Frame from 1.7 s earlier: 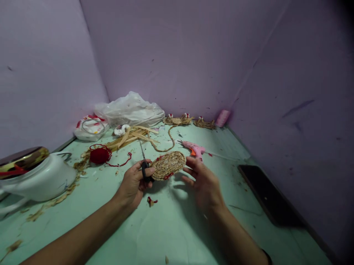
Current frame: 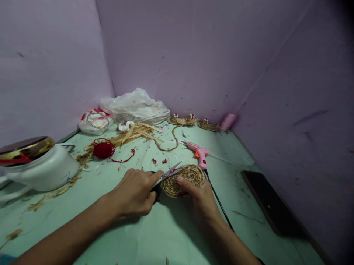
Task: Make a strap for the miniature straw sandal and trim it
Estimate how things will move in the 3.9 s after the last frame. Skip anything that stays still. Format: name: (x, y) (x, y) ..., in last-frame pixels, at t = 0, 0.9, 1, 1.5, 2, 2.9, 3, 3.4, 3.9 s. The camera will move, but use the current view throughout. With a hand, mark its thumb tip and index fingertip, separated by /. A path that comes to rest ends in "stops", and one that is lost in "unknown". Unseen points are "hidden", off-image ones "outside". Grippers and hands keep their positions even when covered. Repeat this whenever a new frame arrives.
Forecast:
woven straw sandal sole: (183, 180) (183, 180) (183, 180) (191, 173) (189, 177) (190, 178) (187, 180) (191, 177) (192, 173)
black-handled scissors: (164, 178) (149, 155) (148, 158) (160, 169) (164, 174) (165, 175) (163, 176) (165, 174) (136, 154)
left hand: (151, 192)/(164, 181) (152, 166)/(151, 161) (148, 168)/(148, 166) (156, 182)/(158, 171) (155, 190)/(164, 177) (153, 192)/(163, 179) (154, 191)/(164, 173) (152, 189)/(164, 185) (133, 161)/(131, 161)
right hand: (178, 178)/(178, 175) (180, 176)/(179, 171) (179, 176)/(179, 171) (188, 169)/(191, 164) (186, 172)/(186, 166) (186, 175)/(187, 169) (184, 176)/(185, 170) (188, 173)/(189, 166) (192, 168)/(192, 164)

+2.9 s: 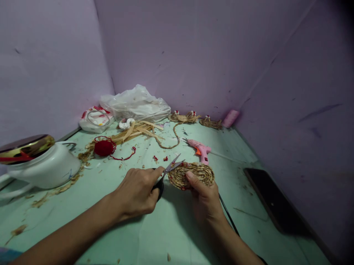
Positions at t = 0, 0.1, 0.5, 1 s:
black-handled scissors: (165, 172) (164, 173) (166, 172) (137, 152)
left hand: (154, 189)/(164, 177) (154, 189)/(165, 171) (153, 187)/(164, 183) (133, 159)/(132, 159)
right hand: (187, 172)/(188, 166) (185, 174)/(186, 167) (189, 171)/(190, 164) (193, 165)/(193, 161)

